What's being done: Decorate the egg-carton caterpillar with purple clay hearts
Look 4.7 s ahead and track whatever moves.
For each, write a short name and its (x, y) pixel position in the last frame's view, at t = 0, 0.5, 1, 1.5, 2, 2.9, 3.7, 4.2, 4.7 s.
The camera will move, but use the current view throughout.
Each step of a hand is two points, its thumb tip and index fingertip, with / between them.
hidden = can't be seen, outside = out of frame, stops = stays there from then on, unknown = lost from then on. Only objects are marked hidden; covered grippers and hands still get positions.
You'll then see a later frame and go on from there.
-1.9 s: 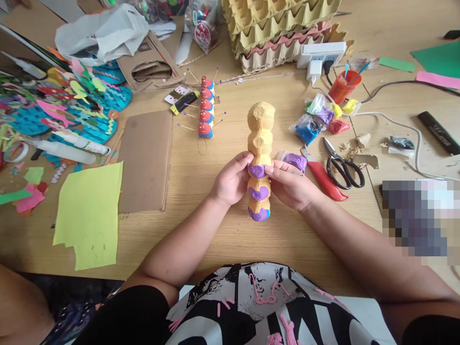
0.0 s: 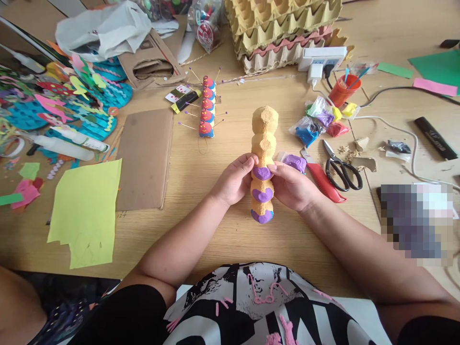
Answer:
yellow egg-carton caterpillar with purple hearts: (263, 165) (264, 165) (263, 164) (264, 165) (264, 164) (264, 165) (260, 161) (267, 161) (271, 158)
left hand: (258, 153)/(252, 164) (256, 156)/(253, 165) (254, 155)/(249, 166) (253, 158)/(247, 167) (254, 157)/(249, 167) (256, 158)/(252, 167) (257, 157)/(258, 160) (256, 154)/(258, 157) (254, 151)/(250, 150)
right hand: (266, 165)/(266, 171) (267, 162)/(264, 169) (270, 162)/(267, 170) (268, 166)/(269, 174) (271, 163)/(267, 173) (269, 166)/(269, 173) (267, 160)/(261, 167) (273, 150)/(266, 160) (275, 149)/(274, 160)

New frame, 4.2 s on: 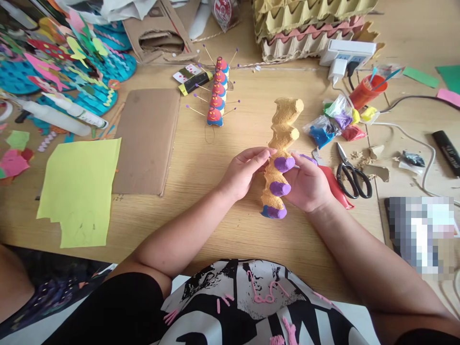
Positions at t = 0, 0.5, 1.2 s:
left hand: (271, 150)/(270, 153) (268, 147)/(262, 145) (271, 149)/(262, 155)
right hand: (288, 148)/(278, 157) (291, 147)/(288, 158) (293, 144)/(288, 157)

